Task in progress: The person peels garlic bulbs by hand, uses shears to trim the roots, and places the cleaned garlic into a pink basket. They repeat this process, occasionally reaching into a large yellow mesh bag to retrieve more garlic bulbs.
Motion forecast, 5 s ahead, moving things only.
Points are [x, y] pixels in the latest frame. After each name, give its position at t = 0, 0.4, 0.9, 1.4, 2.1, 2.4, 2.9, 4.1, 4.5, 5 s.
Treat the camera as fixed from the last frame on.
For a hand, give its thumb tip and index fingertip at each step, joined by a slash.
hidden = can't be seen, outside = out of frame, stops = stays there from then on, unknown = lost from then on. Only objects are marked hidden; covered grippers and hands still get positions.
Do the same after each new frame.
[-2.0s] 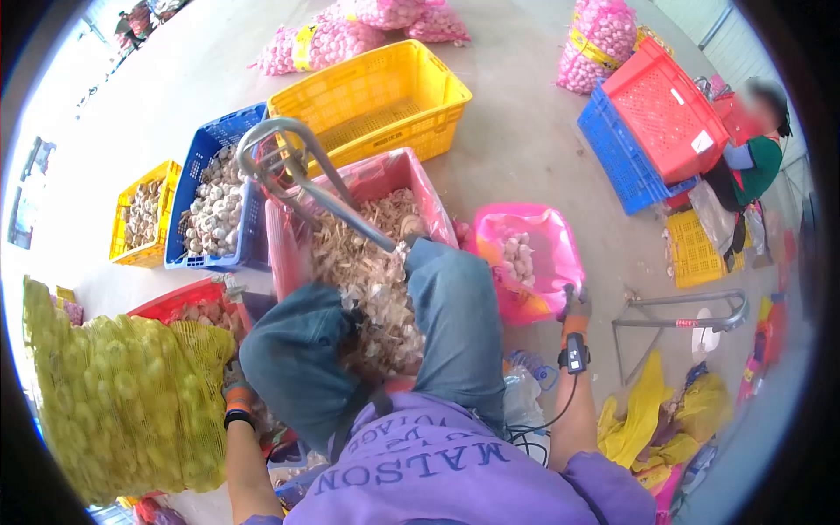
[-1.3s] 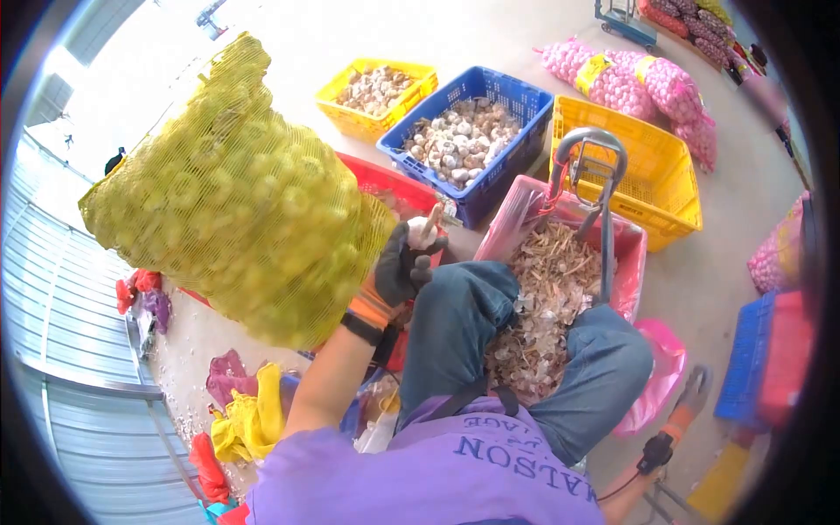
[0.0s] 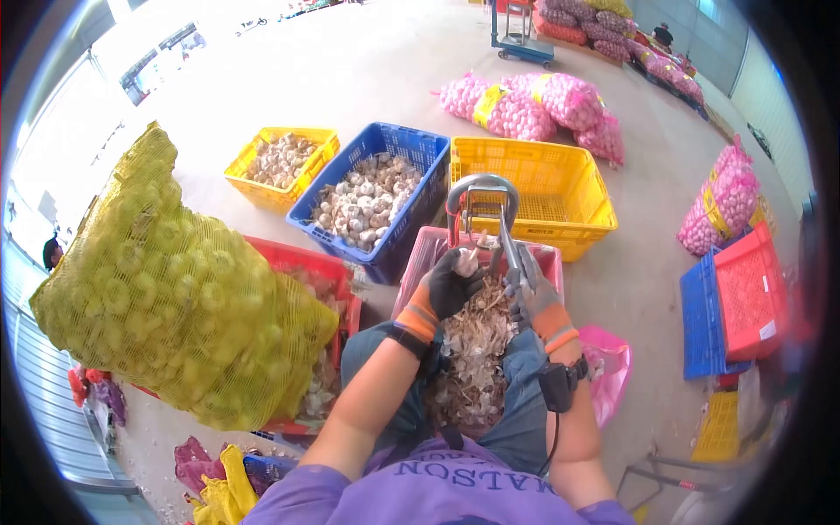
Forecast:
metal lever shears: [511, 249] [507, 259] [515, 262] [516, 260] [515, 259] [513, 265] [509, 271] [513, 287] stops
garlic bulb: [466, 262] [463, 262] [472, 262] [472, 255] [467, 251] [468, 252] [479, 302] [487, 344] [475, 340] [475, 340]
left hand: [458, 251]/[463, 262] [453, 252]/[462, 255] [482, 271]/[466, 246] [486, 262]/[468, 247] [482, 253]/[472, 247] [481, 253]/[472, 245] [469, 288]/[476, 289] [494, 366]/[490, 324] [480, 358]/[470, 325] [483, 356]/[469, 322]
right hand: [521, 283]/[523, 248] [509, 284]/[521, 260] [522, 300]/[523, 274] [522, 299]/[524, 276] [526, 303]/[530, 285] [518, 295]/[524, 280] [514, 303]/[530, 284] [507, 328]/[498, 330] [486, 338]/[482, 336] [513, 323]/[492, 335]

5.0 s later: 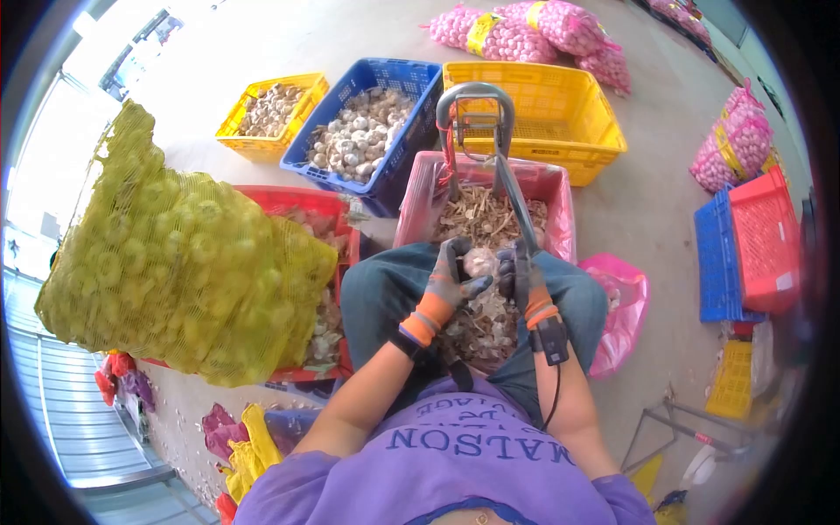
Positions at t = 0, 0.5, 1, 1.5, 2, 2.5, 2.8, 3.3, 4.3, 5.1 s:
garlic bulb: [479, 262] [490, 268] [491, 272] [484, 266] [476, 273] [479, 281] [478, 280] [484, 279] [491, 278] [627, 346]
left hand: [488, 280]/[470, 243] [488, 288]/[484, 248] [486, 291]/[482, 260] [487, 278]/[480, 251] [471, 280]/[468, 259] [471, 288]/[472, 265] [467, 283]/[469, 267] [480, 285]/[477, 262] [281, 256]/[278, 256] [339, 292]/[340, 264]
right hand: [519, 243]/[498, 257] [506, 250]/[489, 281] [504, 248]/[484, 274] [508, 260]/[501, 254] [497, 262]/[488, 265] [493, 256]/[486, 277] [491, 268]/[485, 274] [491, 259]/[486, 280] [493, 267]/[482, 273] [621, 344]/[620, 347]

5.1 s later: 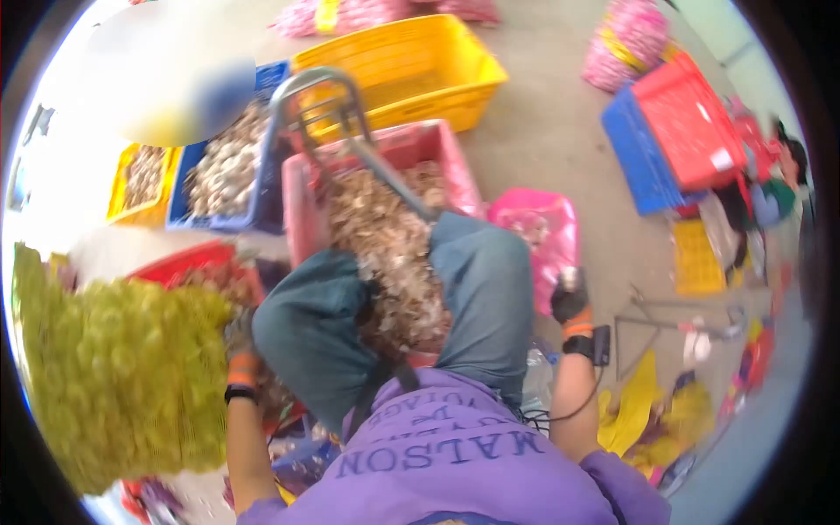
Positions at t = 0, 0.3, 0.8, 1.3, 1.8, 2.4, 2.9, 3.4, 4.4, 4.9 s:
metal lever shears: [391, 181] [391, 181] [391, 181] [391, 181] [381, 166] [374, 155] [381, 161] [376, 159] [370, 156] [376, 165]
garlic bulb: hidden hidden [222, 310] [341, 257] [320, 232] [322, 181] [320, 199] [321, 184] [328, 172] [325, 172]
left hand: [261, 336]/[250, 310] [258, 347]/[246, 328] [204, 311]/[210, 296] [327, 270]/[341, 245] [302, 224]/[325, 225] [301, 173]/[324, 171] [303, 187]/[322, 191] [298, 178]/[325, 170] [312, 179]/[323, 162] [304, 180]/[317, 159]
right hand: [563, 278]/[563, 281] [550, 278]/[558, 274] [591, 225]/[574, 233] [361, 262]/[358, 236] [394, 201]/[396, 182] [392, 184]/[383, 171] [397, 185]/[393, 179] [399, 189]/[390, 182] [393, 188]/[398, 178] [394, 184]/[394, 169]

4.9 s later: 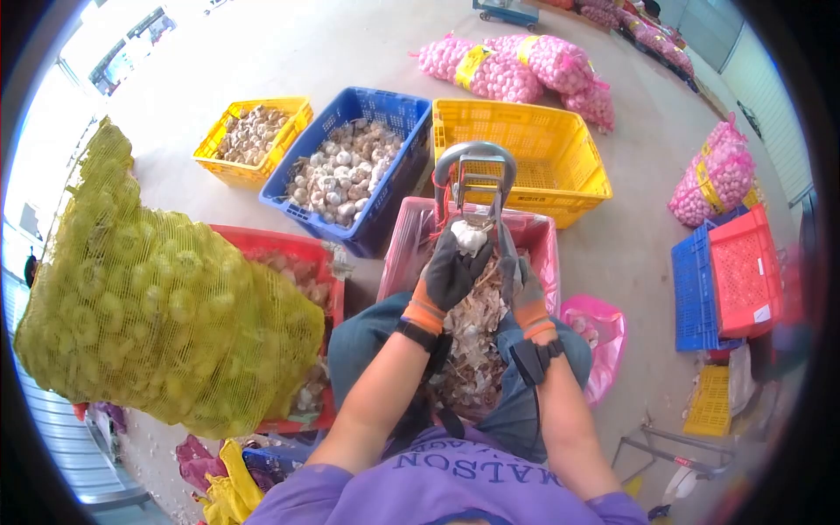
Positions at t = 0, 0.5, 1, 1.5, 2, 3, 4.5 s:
metal lever shears: [505, 247] [510, 239] [504, 248] [510, 264] stops
garlic bulb: [469, 238] [470, 236] [468, 241] [465, 319] [475, 321] [468, 332] [598, 374]
left hand: [450, 236]/[465, 223] [451, 234]/[464, 225] [449, 237]/[470, 230] [459, 299]/[473, 304] [461, 312]/[476, 317] [458, 323]/[455, 316] [303, 384]/[293, 366]
right hand: [515, 270]/[517, 255] [526, 273]/[524, 266] [510, 262]/[500, 261] [485, 327]/[486, 307] [482, 329]/[488, 309] [476, 336]/[469, 318] [586, 374]/[601, 368]

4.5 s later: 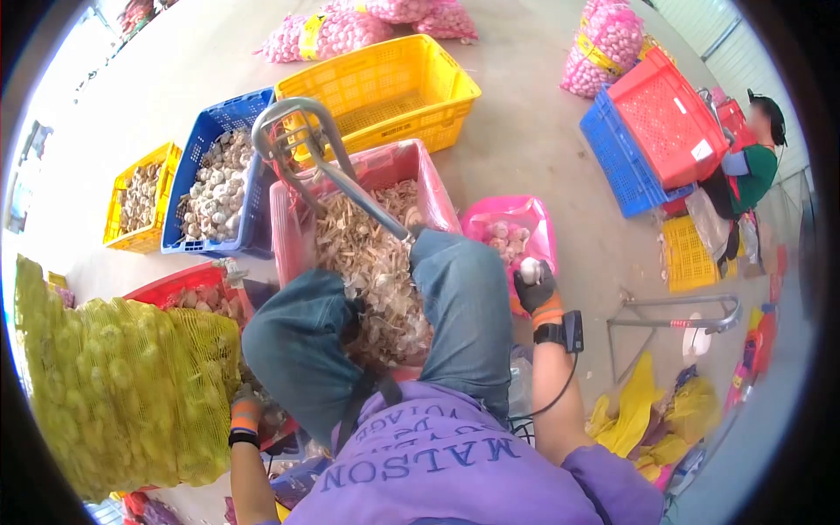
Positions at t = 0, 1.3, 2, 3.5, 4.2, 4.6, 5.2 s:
metal lever shears: [367, 202] [357, 202] [353, 204] [353, 204] [353, 204] [353, 204] [347, 178]
garlic bulb: hidden hidden hidden hidden [278, 336] [292, 294] [287, 243]
left hand: [261, 399]/[247, 386] [283, 264]/[309, 267] [291, 260]/[299, 253] [238, 387]/[223, 377] [289, 356]/[259, 316] [307, 307]/[283, 268] [296, 235]/[297, 229]
right hand: [516, 276]/[531, 263] [387, 239]/[385, 236] [355, 267]/[353, 249] [386, 283]/[381, 278] [295, 332]/[295, 317] [333, 296]/[334, 293] [374, 208]/[363, 183]

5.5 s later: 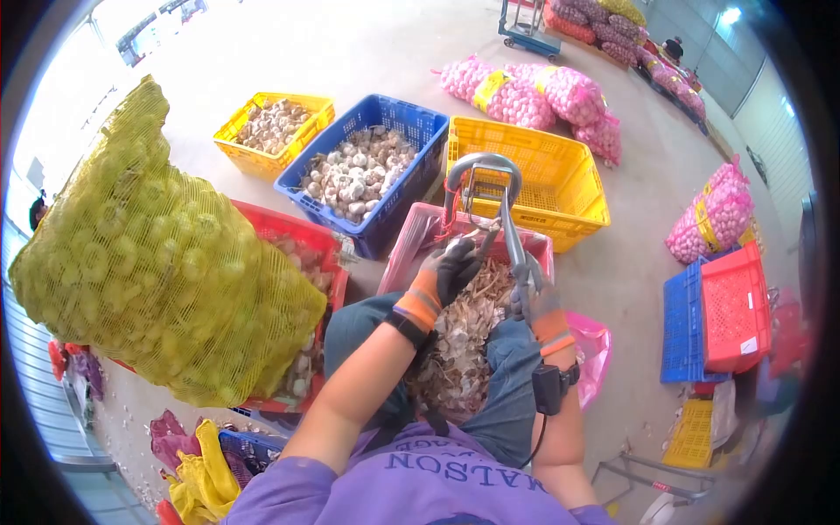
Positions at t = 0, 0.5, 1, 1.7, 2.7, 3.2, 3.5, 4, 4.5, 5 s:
metal lever shears: [513, 244] [514, 242] [510, 246] [514, 249] [517, 243] [506, 254] [507, 256] [507, 270] stops
garlic bulb: [458, 247] [472, 251] [475, 242] [462, 245] [471, 233] [471, 238] [467, 275] [473, 318] [482, 319] [461, 314]
left hand: [466, 242]/[468, 246] [467, 234]/[478, 253] [475, 226]/[474, 243] [451, 235]/[472, 244] [458, 224]/[473, 224] [459, 222]/[474, 229] [454, 253]/[476, 270] [461, 301]/[472, 311] [461, 332]/[449, 298] [465, 331]/[457, 300]
right hand: [522, 285]/[522, 261] [526, 277]/[528, 255] [517, 283]/[519, 264] [520, 287]/[521, 274] [528, 298]/[531, 286] [507, 271]/[509, 265] [505, 294]/[514, 271] [471, 325]/[479, 304] [498, 301]/[480, 315] [473, 326]/[467, 330]

